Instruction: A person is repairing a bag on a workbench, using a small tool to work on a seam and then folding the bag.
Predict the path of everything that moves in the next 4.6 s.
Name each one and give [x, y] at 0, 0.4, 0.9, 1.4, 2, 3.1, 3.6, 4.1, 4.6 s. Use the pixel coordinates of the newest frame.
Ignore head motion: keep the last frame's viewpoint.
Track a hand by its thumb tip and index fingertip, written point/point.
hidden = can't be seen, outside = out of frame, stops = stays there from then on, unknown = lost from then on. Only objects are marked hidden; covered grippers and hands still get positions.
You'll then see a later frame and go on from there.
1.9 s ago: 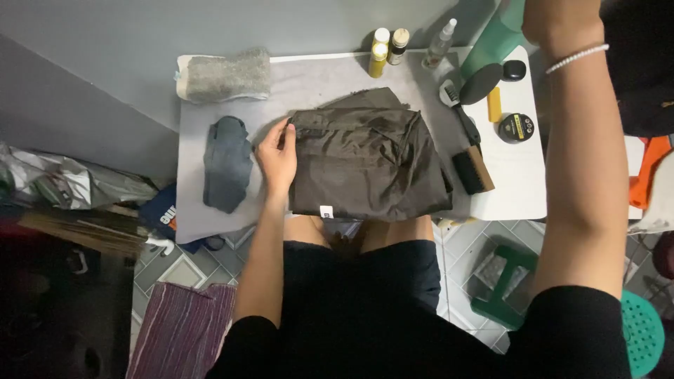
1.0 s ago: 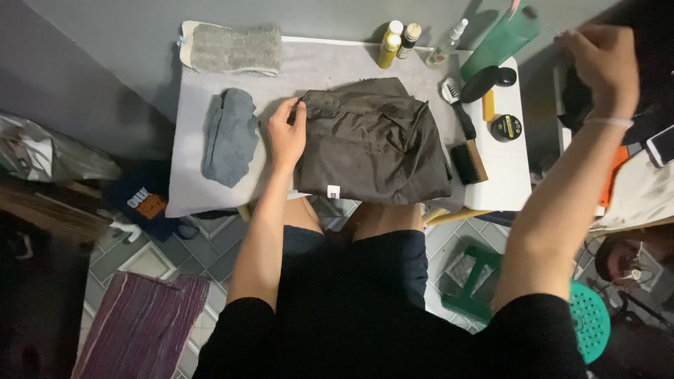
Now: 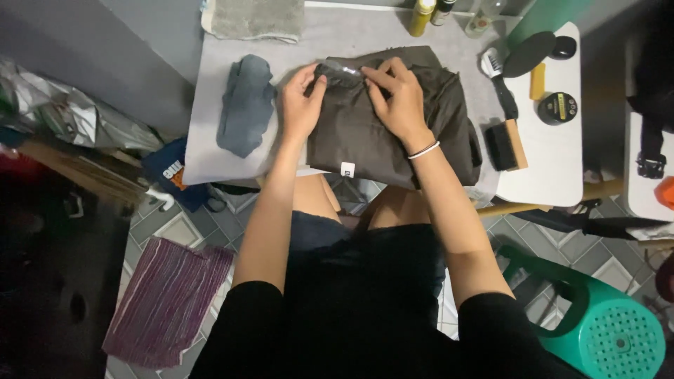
clear toothbrush: [356, 72] [358, 74] [357, 72] [362, 68] [369, 71] [370, 80] [382, 71] [379, 86] [384, 77]
right hand: [368, 79]/[360, 67] [369, 77]/[362, 65] [365, 80]/[358, 67] [370, 79]/[362, 69] [373, 79]/[368, 69] [380, 85]/[373, 77] [388, 80]/[382, 72] [388, 87]/[382, 79] [394, 86]/[387, 76]

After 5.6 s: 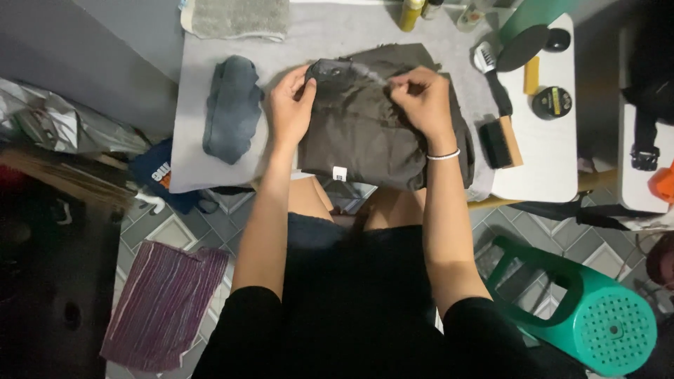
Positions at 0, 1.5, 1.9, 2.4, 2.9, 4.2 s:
clear toothbrush: [384, 82] [377, 94] [377, 97] [381, 86] [372, 93] [373, 92]
right hand: [395, 87]/[387, 82] [386, 97]/[379, 93] [391, 94]/[382, 92] [390, 94]/[383, 89] [383, 98]/[379, 91] [383, 100]/[376, 91]

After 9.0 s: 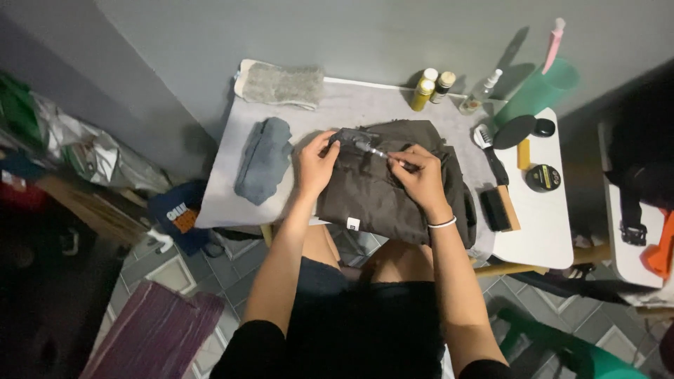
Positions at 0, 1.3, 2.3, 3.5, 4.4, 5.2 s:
clear toothbrush: [385, 156] [391, 151] [402, 156] [434, 135] [426, 142] [425, 144]
blue-gray cloth: [263, 160] [263, 160] [263, 160] [262, 157] [358, 146] [302, 145]
left hand: [335, 142]/[335, 133] [333, 141]/[334, 133] [334, 141]/[334, 133] [293, 146]/[276, 122] [376, 152]/[380, 146] [323, 144]/[325, 130]
right hand: [393, 160]/[390, 155] [398, 156]/[397, 149] [410, 160]/[408, 154] [431, 145]/[434, 145] [414, 157]/[440, 152] [429, 157]/[437, 151]

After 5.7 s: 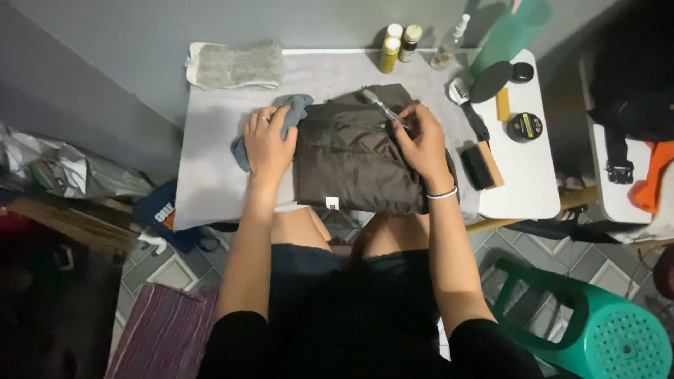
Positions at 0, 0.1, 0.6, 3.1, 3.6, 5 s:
clear toothbrush: [389, 112] [389, 113] [393, 111] hidden [561, 39] [593, 11]
right hand: [396, 126]/[402, 119] [396, 125]/[402, 119] [402, 119]/[402, 119] [594, 41]/[588, 28] [569, 53]/[574, 52] [584, 53]/[577, 33]

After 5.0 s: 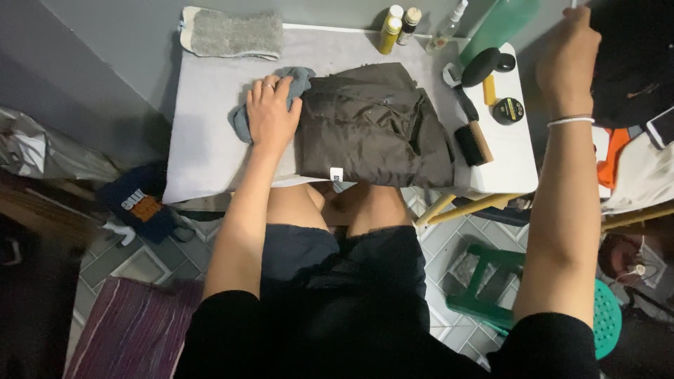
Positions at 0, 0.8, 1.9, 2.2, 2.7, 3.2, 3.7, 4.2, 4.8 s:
clear toothbrush: [574, 4] [381, 93] [382, 97] [372, 103] [396, 86] [390, 90] [379, 104] [384, 99] [384, 98]
blue-gray cloth: [271, 103] [275, 99] [273, 100] [271, 100] [296, 90] [280, 96] [320, 91] [310, 89] [312, 90]
left hand: [293, 97]/[289, 78] [313, 99]/[294, 77] [304, 96]/[292, 78] [294, 97]/[290, 77] [318, 90]/[324, 64] [304, 82]/[300, 72] [349, 87]/[346, 60] [325, 77]/[318, 62] [329, 78]/[321, 62]
right hand: [565, 42]/[559, 25] [397, 112]/[390, 93] [393, 110]/[386, 101] [392, 110]/[385, 101] [405, 103]/[401, 89] [404, 107]/[398, 91] [395, 110]/[387, 101] stops

